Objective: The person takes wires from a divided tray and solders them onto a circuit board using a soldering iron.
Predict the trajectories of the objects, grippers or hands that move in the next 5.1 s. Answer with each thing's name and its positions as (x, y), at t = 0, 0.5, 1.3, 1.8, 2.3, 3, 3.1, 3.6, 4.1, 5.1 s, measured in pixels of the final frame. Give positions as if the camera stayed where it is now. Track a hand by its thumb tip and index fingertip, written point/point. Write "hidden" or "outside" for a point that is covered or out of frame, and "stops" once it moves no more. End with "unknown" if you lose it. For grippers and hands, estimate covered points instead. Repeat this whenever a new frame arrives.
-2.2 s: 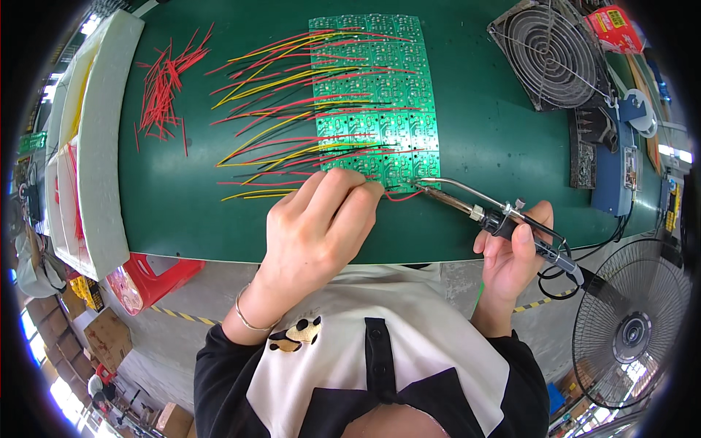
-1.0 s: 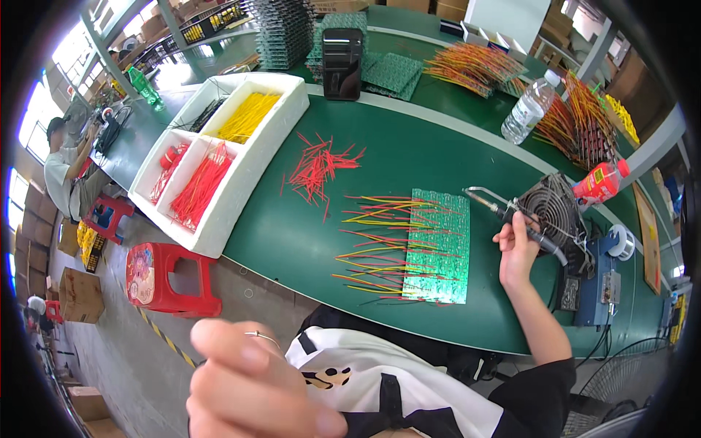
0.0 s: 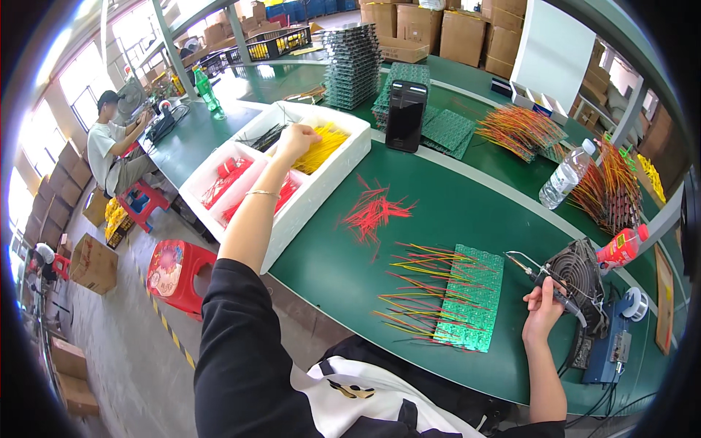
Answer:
soldering iron: (547, 283) (548, 282) (561, 280) (558, 280) (566, 281) (570, 281) (570, 283) (552, 284) (550, 284) (537, 294)
bunch of yellow wires: (318, 139) (307, 110) (296, 101) (292, 99) (288, 96) (449, 192) (458, 213) (463, 245) (469, 249) (467, 251)
left hand: (318, 140)/(314, 140) (310, 115)/(309, 115) (307, 101)/(309, 102) (293, 101)/(306, 105) (291, 97)/(300, 97) (460, 210)/(455, 208) (469, 229)/(465, 228) (463, 252)/(464, 247) (470, 253)/(472, 248) (467, 258)/(469, 252)
right hand: (549, 278)/(546, 280) (552, 279)/(549, 281) (566, 281)/(561, 288) (565, 282)/(559, 289) (570, 282)/(566, 288) (571, 278)/(572, 283) (572, 279)/(572, 284) (554, 280)/(553, 285) (555, 282)/(557, 290) (544, 289)/(545, 299)

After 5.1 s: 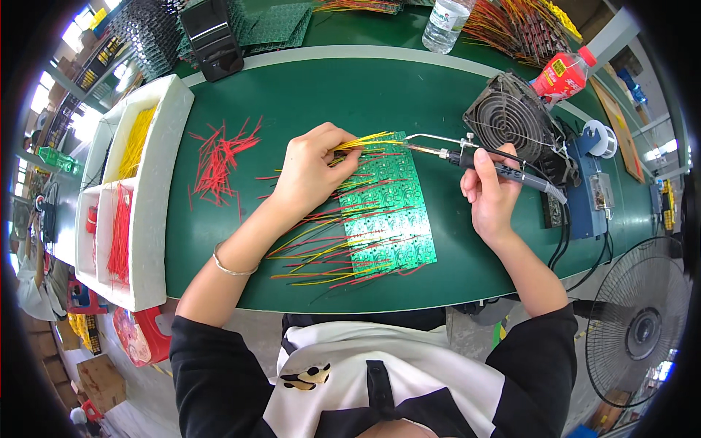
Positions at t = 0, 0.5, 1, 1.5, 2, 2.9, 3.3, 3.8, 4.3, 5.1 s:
soldering iron: (473, 160) (469, 161) (466, 162) (522, 170) (536, 186) (472, 194) (464, 191) (462, 192) (460, 192) (547, 206)
bunch of yellow wires: (350, 145) (353, 143) (353, 143) (350, 133) (336, 123) (355, 170) (352, 167) (352, 168) (353, 168) (342, 159)
left hand: (356, 153)/(354, 144) (355, 151)/(357, 142) (355, 151)/(359, 143) (341, 142)/(348, 132) (333, 140)/(335, 138) (344, 183)/(342, 181) (340, 180)/(339, 177) (344, 179)/(342, 173) (345, 179)/(341, 175) (335, 168)/(333, 162)

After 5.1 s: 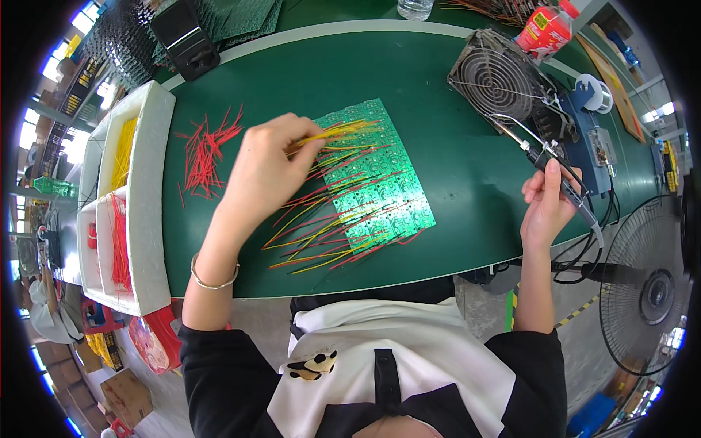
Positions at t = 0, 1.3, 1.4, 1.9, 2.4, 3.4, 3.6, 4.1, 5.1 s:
soldering iron: (545, 163) (473, 188) (474, 187) (466, 189) (464, 189) (544, 156) (545, 154) (542, 151) (468, 190)
green circuit board with wires: (372, 174) (372, 174) (372, 174) (372, 174) (372, 174) (372, 174) (366, 161) (365, 141) (365, 141)
bunch of yellow wires: (324, 135) (361, 174) (361, 175) (359, 175) (358, 175) (385, 234) (375, 229) (348, 162) (360, 174)
left hand: (318, 144)/(316, 139) (352, 183)/(351, 175) (353, 184)/(352, 176) (353, 185)/(352, 176) (351, 184)/(350, 177) (353, 225)/(367, 206) (352, 236)/(371, 208) (328, 173)/(337, 154) (333, 190)/(352, 171)
right hand: (554, 161)/(552, 168) (488, 182)/(488, 190) (489, 182)/(489, 189) (482, 185)/(483, 192) (481, 185)/(481, 191) (547, 158)/(549, 163) (545, 154)/(551, 161) (542, 151)/(548, 158) (478, 192)/(483, 194)

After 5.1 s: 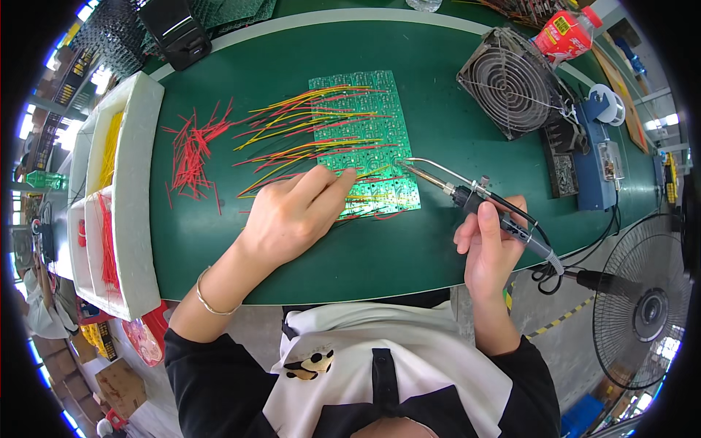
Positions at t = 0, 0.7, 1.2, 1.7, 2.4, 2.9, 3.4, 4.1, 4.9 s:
soldering iron: (473, 201) (468, 203) (475, 202) (482, 202) (555, 172) (519, 209) (480, 233) (477, 232) (474, 232)
bunch of yellow wires: (358, 178) (353, 183) (353, 183) (352, 186) (362, 204) (358, 204) (325, 222) (322, 217) (321, 214)
left hand: (329, 194)/(349, 175) (323, 202)/(344, 180) (324, 201)/(342, 179) (324, 201)/(344, 179) (348, 211)/(345, 198) (343, 204)/(345, 198) (341, 214)/(339, 209) (333, 213)/(333, 207) (333, 211)/(334, 205)

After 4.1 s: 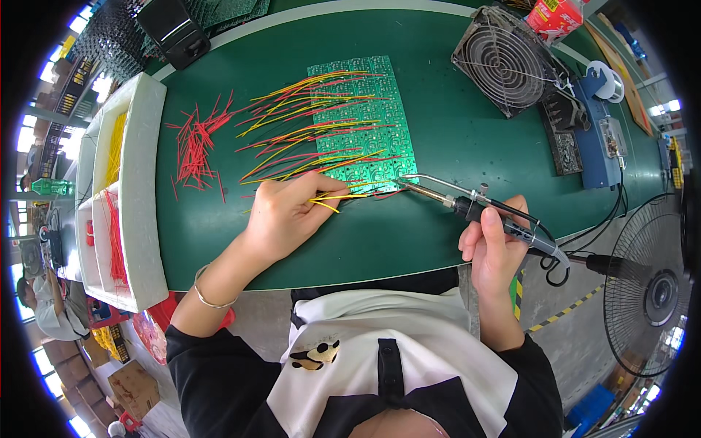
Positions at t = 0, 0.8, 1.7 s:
soldering iron: (480, 209) (477, 208) (559, 140)
bunch of yellow wires: (324, 199) (323, 197) (114, 133)
left hand: (335, 195)/(335, 188) (335, 193)/(335, 187) (133, 147)/(135, 146)

